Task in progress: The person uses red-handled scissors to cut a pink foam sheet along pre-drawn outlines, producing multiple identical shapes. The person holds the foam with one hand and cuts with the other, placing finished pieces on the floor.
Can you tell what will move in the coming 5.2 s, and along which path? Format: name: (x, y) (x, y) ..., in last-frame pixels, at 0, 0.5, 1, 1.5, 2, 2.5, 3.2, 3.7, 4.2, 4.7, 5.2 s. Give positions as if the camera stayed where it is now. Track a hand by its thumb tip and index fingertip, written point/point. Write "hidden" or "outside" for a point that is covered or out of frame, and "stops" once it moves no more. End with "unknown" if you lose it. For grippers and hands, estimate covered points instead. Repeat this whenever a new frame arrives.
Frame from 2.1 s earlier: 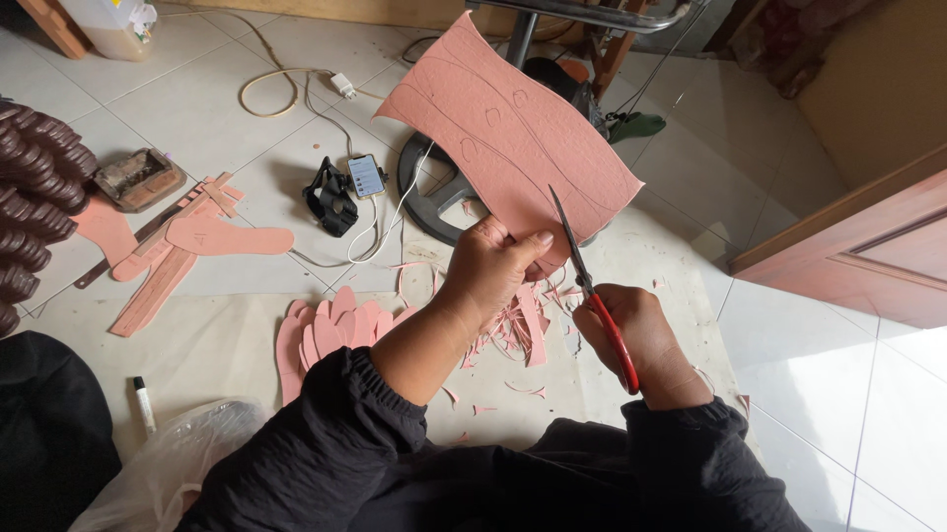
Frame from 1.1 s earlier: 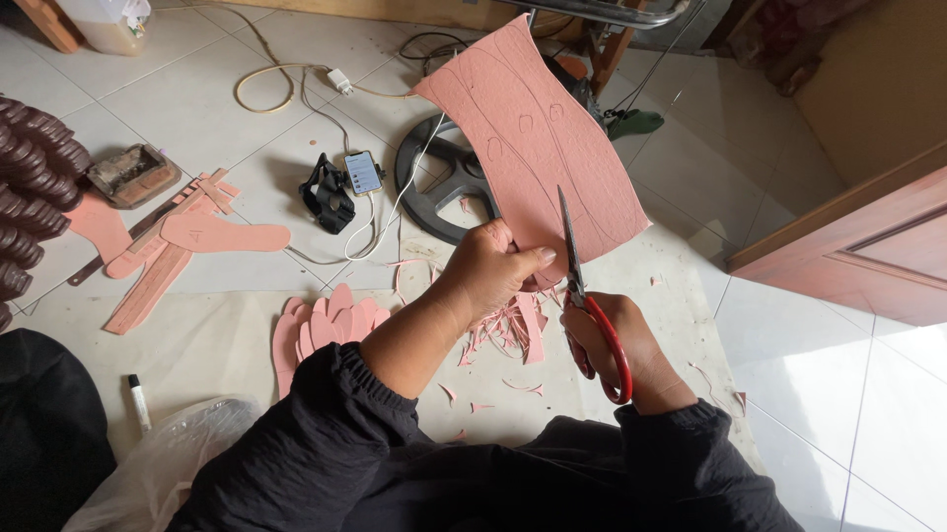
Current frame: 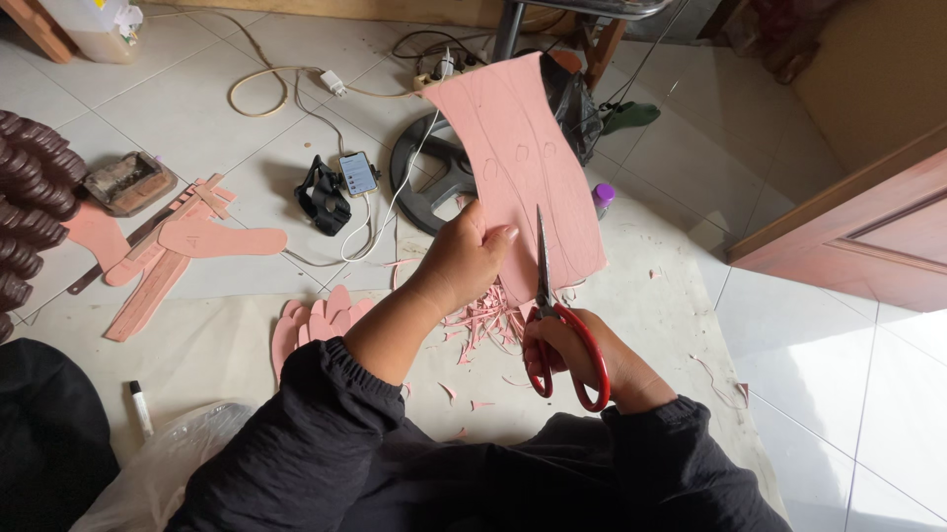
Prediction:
pink foam sheet with drawn outlines: (518, 174) (529, 172) (538, 163) (524, 157) (441, 138) (502, 168) (455, 171) (452, 186) (448, 193) (448, 194) (443, 173)
red-handled scissors: (547, 304) (560, 296) (563, 294) (556, 291) (582, 290) (641, 255) (582, 270) (588, 270) (588, 268) (589, 265) (594, 274)
left hand: (510, 234)/(496, 225) (517, 233)/(514, 236) (524, 230)/(521, 222) (515, 226)/(512, 218) (444, 190)/(446, 199) (532, 284)/(550, 256) (532, 252)/(548, 260) (541, 260)/(557, 272) (545, 260)/(559, 272) (545, 262)/(564, 282) (531, 254)/(553, 265)
right hand: (537, 325)/(531, 353) (544, 317)/(538, 339) (551, 316)/(546, 335) (540, 314)/(530, 324) (564, 294)/(560, 311) (598, 267)/(587, 266) (570, 266)/(545, 297) (572, 268)/(548, 288) (571, 266)/(553, 299) (571, 259)/(558, 307) (575, 266)/(577, 318)

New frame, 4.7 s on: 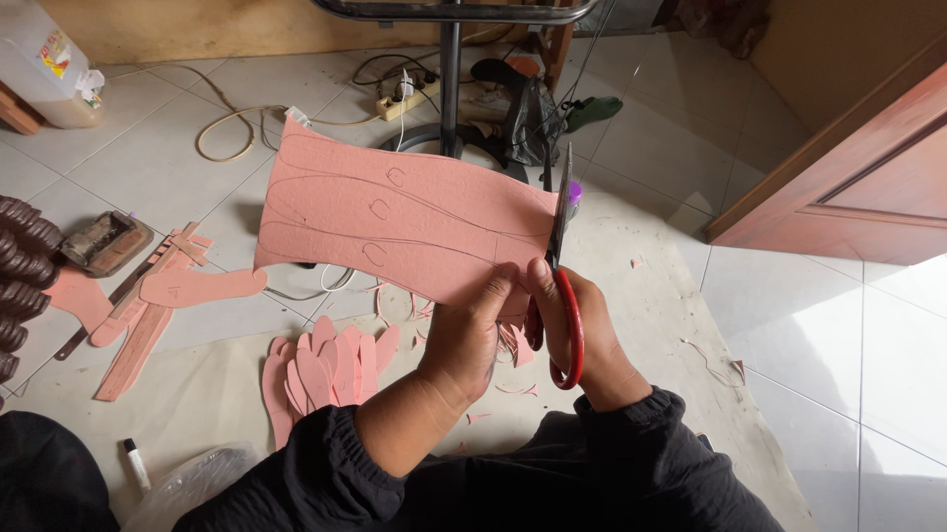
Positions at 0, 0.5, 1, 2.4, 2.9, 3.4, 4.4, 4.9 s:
pink foam sheet with drawn outlines: (402, 214) (396, 195) (399, 176) (435, 173) (439, 175) (439, 177) (445, 226) (456, 225)
red-handled scissors: (555, 265) (560, 274) (561, 275) (560, 280) (562, 275) (560, 273) (552, 285) (548, 285)
left hand: (507, 269)/(530, 285) (493, 262)/(518, 270) (484, 259)/(501, 251) (490, 274)/(500, 251) (491, 274)/(503, 247) (485, 276)/(498, 247) (433, 223)/(440, 209) (445, 221)/(446, 201)
right hand: (535, 262)/(532, 310) (538, 268)/(551, 319) (537, 274)/(553, 320) (534, 280)/(549, 323) (540, 272)/(560, 324) (540, 272)/(560, 325) (530, 296)/(545, 327) (534, 294)/(547, 327)

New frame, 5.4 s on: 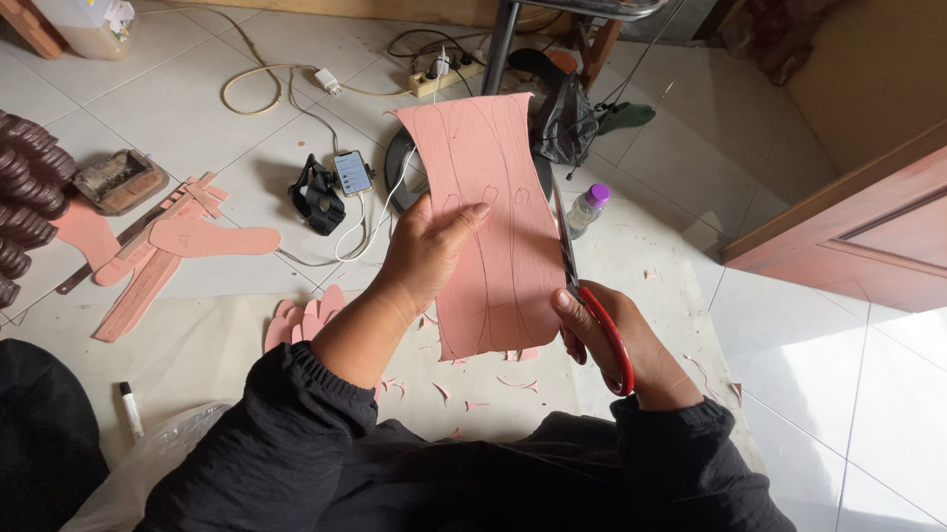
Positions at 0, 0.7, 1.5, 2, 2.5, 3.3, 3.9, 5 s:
pink foam sheet with drawn outlines: (488, 222) (484, 216) (482, 220) (482, 219) (482, 217) (500, 245) (500, 254) (499, 240)
left hand: (481, 208)/(481, 196) (478, 205)/(474, 189) (477, 209)/(474, 194) (479, 209)/(472, 192) (477, 208)/(472, 189) (491, 224)/(495, 210) (493, 233)/(496, 222) (490, 223)/(491, 209)
right hand: (556, 290)/(565, 330) (558, 288)/(571, 335) (558, 285)/(572, 332) (556, 281)/(574, 338) (553, 285)/(571, 338) (573, 294)/(564, 332) (564, 334)/(559, 337) (570, 309)/(568, 337)

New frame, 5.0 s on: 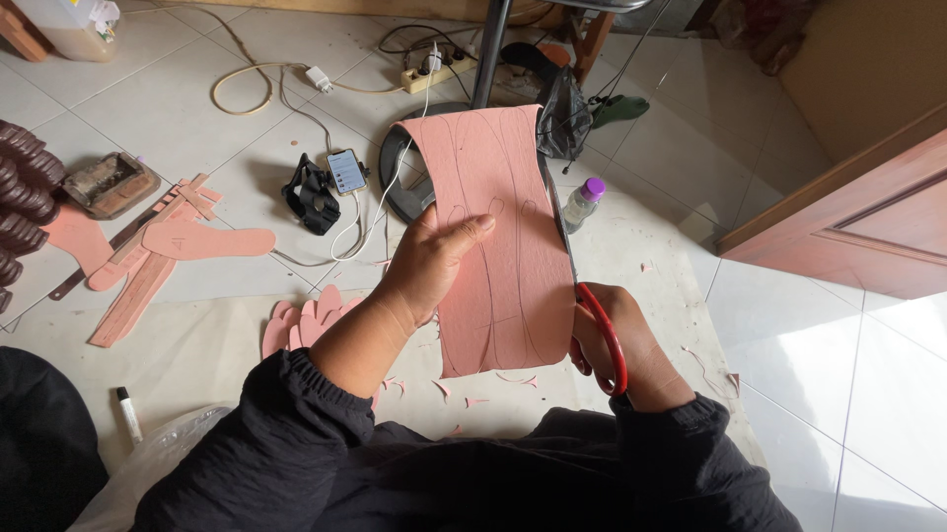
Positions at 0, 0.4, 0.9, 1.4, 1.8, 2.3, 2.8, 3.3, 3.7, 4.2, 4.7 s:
pink foam sheet with drawn outlines: (496, 236) (510, 253) (507, 245) (509, 254) (513, 258) (516, 268) (517, 264) (522, 271) (522, 268) (531, 283) (531, 280)
red-handled scissors: (577, 287) (589, 287) (588, 282) (588, 295) (594, 291) (596, 304) (597, 296) (602, 307) (605, 337) (607, 334) (576, 204)
left hand: (486, 220)/(487, 205) (498, 234)/(507, 221) (496, 230)/(500, 213) (498, 240)/(507, 222) (503, 239)/(511, 226) (508, 251)/(516, 236) (509, 246)/(515, 236) (515, 252)/(523, 240) (513, 249)/(521, 241) (524, 264)/(532, 252) (524, 262)/(532, 251)
right hand: (568, 304)/(566, 331) (565, 302)/(562, 311) (575, 303)/(566, 321) (550, 298)/(554, 301) (558, 304)/(565, 307) (548, 307)/(553, 299) (559, 296)/(555, 299) (557, 291)/(557, 285) (560, 290)/(553, 289) (556, 286)/(556, 277) (564, 284)/(557, 280)

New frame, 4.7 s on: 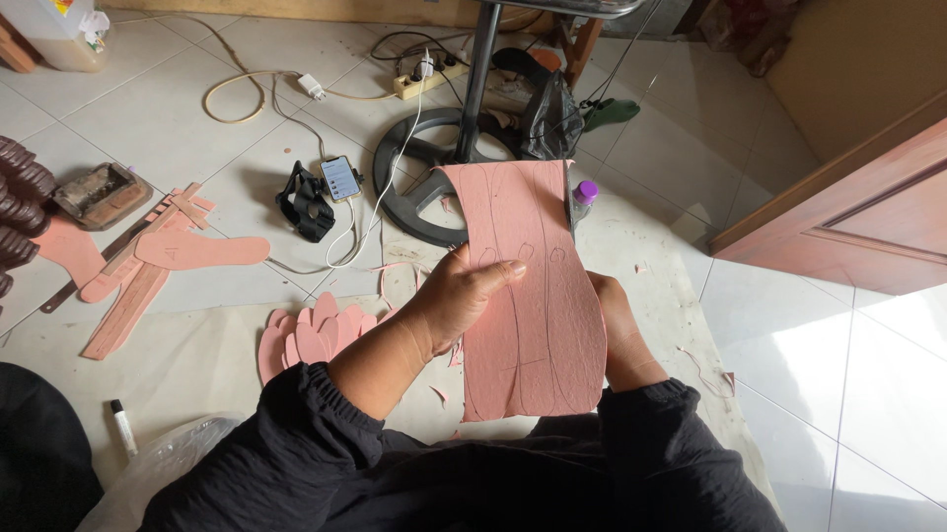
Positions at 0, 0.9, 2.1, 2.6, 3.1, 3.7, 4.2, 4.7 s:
pink foam sheet with drawn outlines: (527, 284) (534, 293) (542, 303) (532, 299) (523, 304) (494, 305) (487, 310) (488, 311)
red-handled scissors: (570, 207) (578, 216) (585, 217) (587, 253) (592, 261) (593, 267) stops
left hand: (519, 266)/(527, 255) (528, 277)/(536, 262) (536, 288)/(544, 269) (527, 286)/(534, 263) (527, 298)/(537, 268) (499, 302)/(516, 268) stops
right hand: (559, 286)/(552, 283) (558, 281)/(548, 277) (560, 278)/(561, 273) (578, 271)/(564, 269) (587, 269)/(576, 288) (569, 278)/(583, 307) (574, 297)/(577, 312) (578, 304)/(582, 311)

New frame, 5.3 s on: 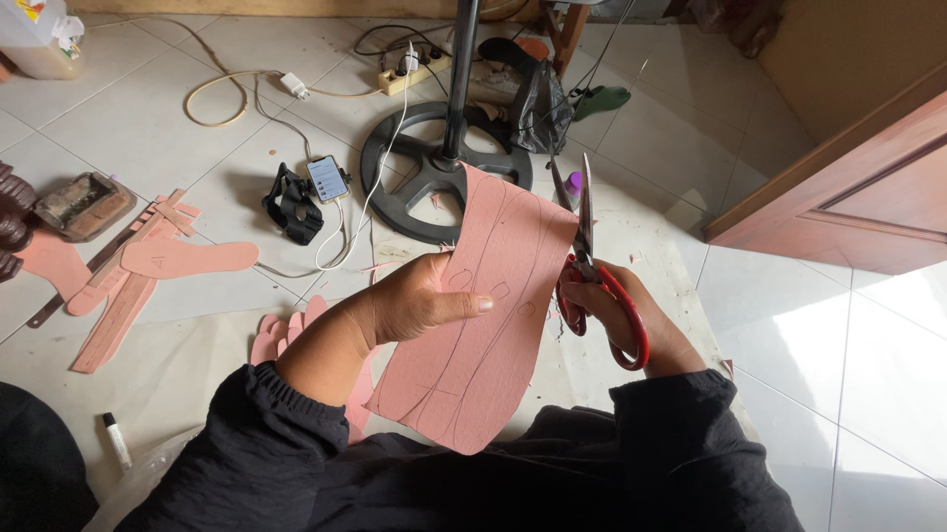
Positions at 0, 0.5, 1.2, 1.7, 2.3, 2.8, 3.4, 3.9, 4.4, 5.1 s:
pink foam sheet with drawn outlines: (482, 307) (483, 307) (476, 327) (495, 190) (364, 197) (351, 216) (350, 225) (348, 227) (347, 225) (365, 141)
red-handled scissors: (584, 263) (583, 261) (616, 245) (619, 234) (543, 265) (522, 271) (512, 268) (511, 269) (507, 267) (514, 278)
left hand: (487, 306)/(503, 272) (488, 305)/(504, 272) (481, 334)/(483, 311) (499, 287)/(465, 290) (474, 230)/(492, 220) (474, 235)/(498, 225) (465, 234)/(484, 221) (462, 232)/(483, 222) (457, 232)/(485, 223) (464, 230)/(476, 215)
right hand: (570, 288)/(569, 304) (573, 286)/(572, 300) (594, 252)/(573, 269) (579, 242)/(567, 238) (516, 267)/(495, 283) (500, 283)/(490, 306) (492, 275)/(489, 316) (482, 281)/(486, 315) (491, 270)/(484, 321) (488, 297)/(493, 313)

